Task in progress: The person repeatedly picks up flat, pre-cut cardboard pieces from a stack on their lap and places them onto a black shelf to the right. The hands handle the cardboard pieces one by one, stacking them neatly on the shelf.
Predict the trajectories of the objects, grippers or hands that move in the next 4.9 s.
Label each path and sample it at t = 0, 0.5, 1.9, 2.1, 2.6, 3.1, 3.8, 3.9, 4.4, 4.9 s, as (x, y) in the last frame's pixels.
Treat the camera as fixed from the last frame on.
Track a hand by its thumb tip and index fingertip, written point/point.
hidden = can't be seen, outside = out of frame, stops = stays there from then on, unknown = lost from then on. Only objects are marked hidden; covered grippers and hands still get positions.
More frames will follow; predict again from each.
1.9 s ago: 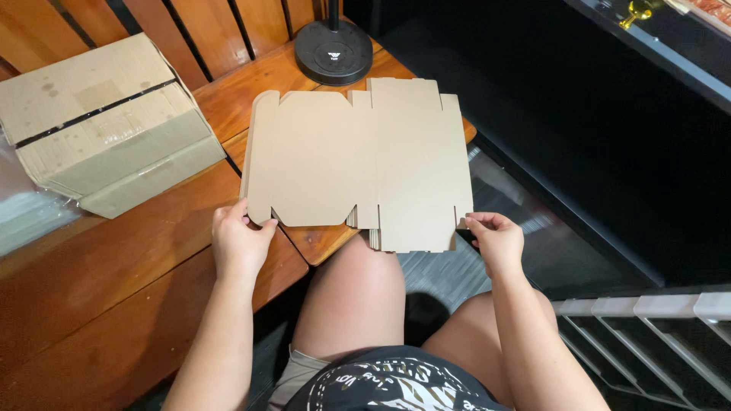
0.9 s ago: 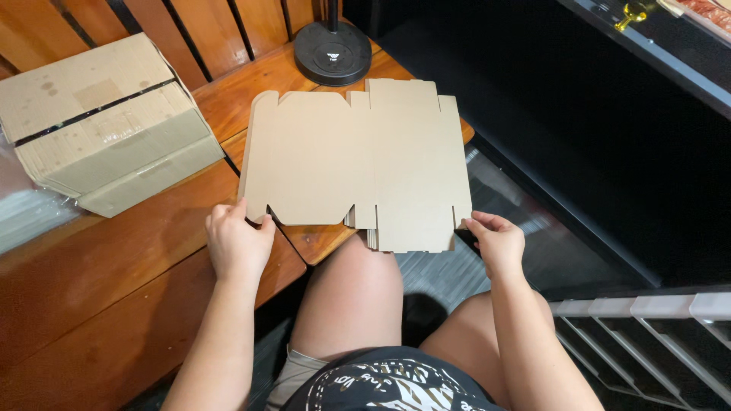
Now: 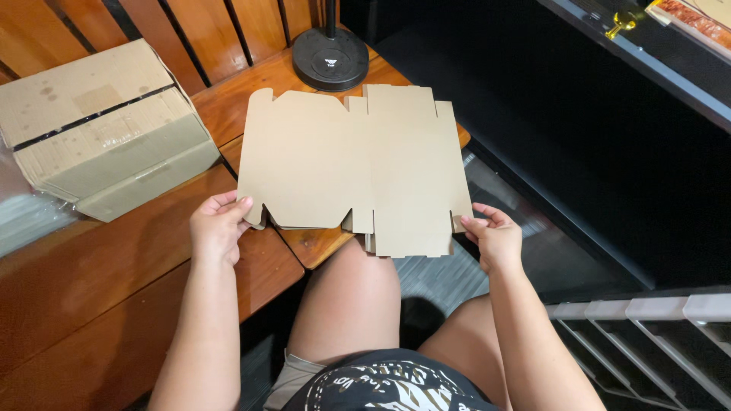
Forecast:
flat die-cut cardboard box blank: (359, 167) (357, 167) (368, 163) (378, 163) (430, 158) (428, 166) (432, 142) (429, 138) (430, 151) (440, 156)
left hand: (249, 199)/(237, 194) (248, 199)/(235, 191) (226, 168)/(260, 165) (276, 150)/(305, 148) (398, 198)/(392, 186) (400, 174)/(387, 172) (418, 167)/(402, 153) (423, 168)/(404, 151) (406, 160)/(391, 151) (374, 142)/(361, 129)
right hand: (461, 216)/(475, 206) (467, 216)/(474, 207) (442, 231)/(471, 204) (441, 232)/(470, 205) (446, 233)/(468, 209) (450, 233)/(472, 211) (469, 225)/(468, 219) (462, 225)/(462, 219) (465, 229)/(477, 222) (496, 237)/(514, 227)

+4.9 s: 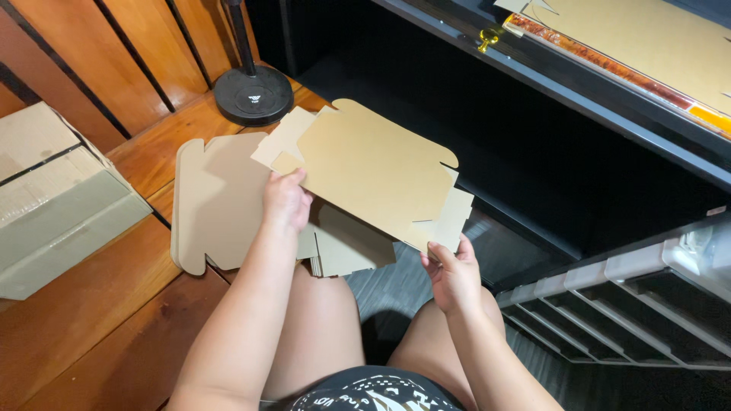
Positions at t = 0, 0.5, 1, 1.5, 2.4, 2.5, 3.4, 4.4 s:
flat die-cut cardboard box blank: (368, 174) (379, 185) (522, 129) (691, 10) (655, 24) (654, 23) (645, 32) (550, 27)
left hand: (304, 169)/(291, 158) (279, 203)/(280, 187) (368, 159)/(380, 161) outside outside (532, 1)/(522, 2) (524, 12)/(501, 14) (358, 172)/(352, 163)
right hand: (429, 240)/(444, 228) (473, 253)/(488, 223) (671, 234)/(725, 184) outside outside outside outside (540, 173)/(543, 164)

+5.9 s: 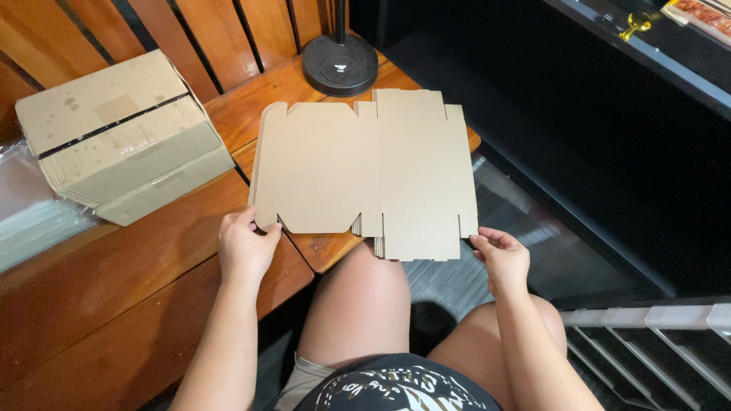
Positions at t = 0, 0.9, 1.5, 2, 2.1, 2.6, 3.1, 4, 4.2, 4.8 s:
flat die-cut cardboard box blank: (368, 171) (369, 171) (370, 170) (380, 169) (388, 166) (420, 163) (423, 164) (398, 159) (383, 155) (382, 166)
left hand: (276, 228)/(250, 210) (270, 211)/(249, 206) (261, 196)/(252, 187) (275, 195)/(266, 187) (283, 191)/(273, 182) (320, 187)/(308, 172) (326, 196)/(312, 172) stops
right hand: (472, 236)/(480, 230) (471, 236)/(484, 228) (478, 224)/(489, 220) (477, 220)/(492, 207) (485, 217)/(500, 204) (517, 211)/(537, 198) (538, 214)/(539, 209) (447, 208)/(428, 185) (418, 203)/(417, 188) (426, 210)/(429, 196)

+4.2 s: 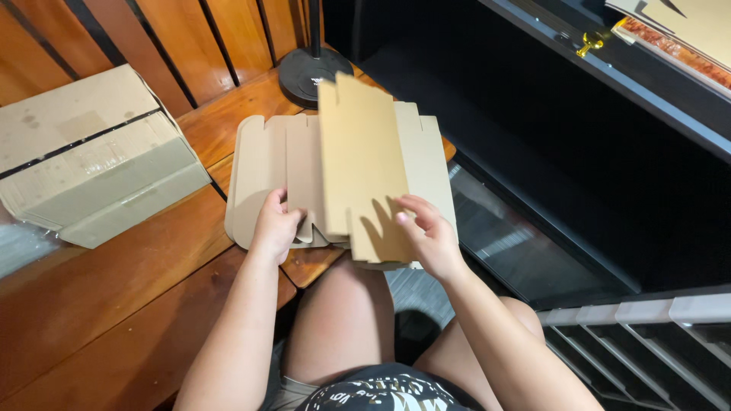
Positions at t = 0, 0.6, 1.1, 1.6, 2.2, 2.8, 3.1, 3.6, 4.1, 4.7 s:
flat die-cut cardboard box blank: (361, 171) (362, 181) (373, 182) (398, 191) (391, 143) (403, 144) (421, 156) (592, 118) outside outside
left hand: (306, 209)/(293, 189) (304, 212)/(291, 189) (317, 197)/(311, 181) (350, 170)/(336, 160) (351, 151)/(333, 152) (359, 168)/(339, 162) (327, 199)/(308, 161) (453, 177)/(453, 107) (673, 45)/outside (690, 6)/outside
right hand: (397, 216)/(396, 201) (406, 222)/(408, 208) (425, 226)/(424, 206) (481, 216)/(462, 207) (478, 230)/(476, 230) (444, 222)/(476, 190) (486, 242)/(513, 198) (695, 258)/outside outside outside

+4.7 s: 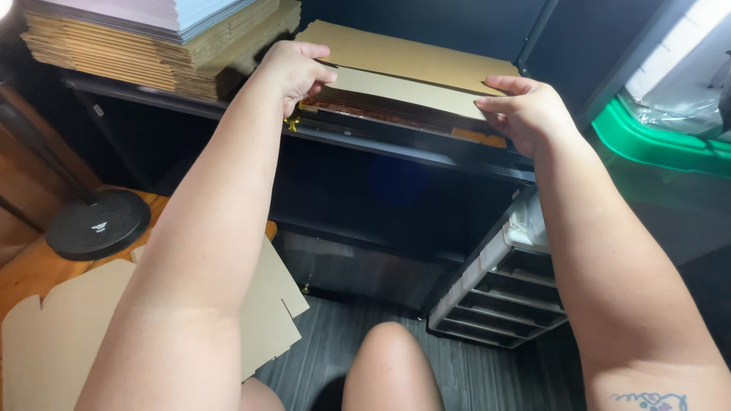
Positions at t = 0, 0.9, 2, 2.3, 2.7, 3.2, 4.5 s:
flat die-cut cardboard box blank: (409, 69) (405, 81) (407, 83) (389, 89) stops
flat die-cut cardboard box blank: (91, 325) (91, 325) (91, 325) (91, 325) (91, 325) (91, 325) outside
left hand: (333, 80)/(328, 51) (336, 89)/(314, 71) (328, 80)/(305, 61) (281, 159)/(266, 144) (158, 326)/(145, 319) outside outside
right hand: (478, 105)/(485, 80) (475, 114)/(487, 95) (478, 110)/(499, 93) (450, 124)/(462, 114) (350, 242)/(353, 234) (310, 301)/(311, 290) (302, 312)/(310, 293)

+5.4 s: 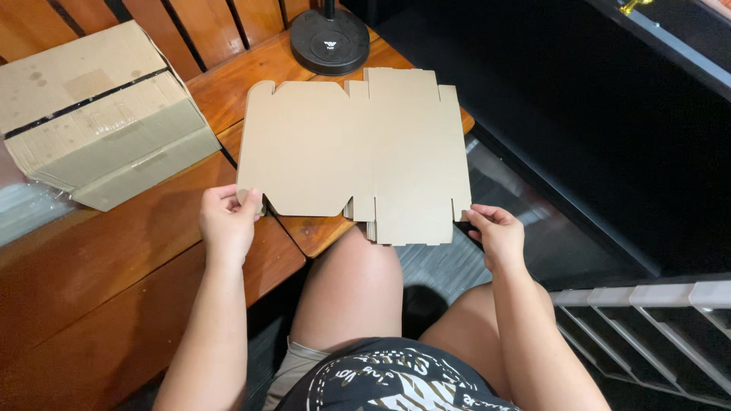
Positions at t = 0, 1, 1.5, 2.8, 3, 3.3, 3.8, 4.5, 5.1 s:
flat die-cut cardboard box blank: (359, 153) (360, 152) (364, 152) (442, 153) (440, 154) (443, 154) (450, 150) (434, 111) (431, 127)
left hand: (256, 193)/(236, 191) (250, 193)/(238, 185) (239, 194)/(239, 185) (404, 167)/(388, 149) (392, 157)/(370, 145) (399, 155)/(383, 153) (411, 162)/(398, 144) (430, 147)/(399, 135) (367, 132)/(349, 127)
right hand: (467, 212)/(474, 208) (452, 213)/(463, 202) (450, 215)/(464, 202) (448, 216)/(460, 201) (446, 216)/(459, 198) (449, 216)/(462, 196) (462, 214)/(475, 199) (456, 206)/(466, 201) (477, 204)/(491, 198)

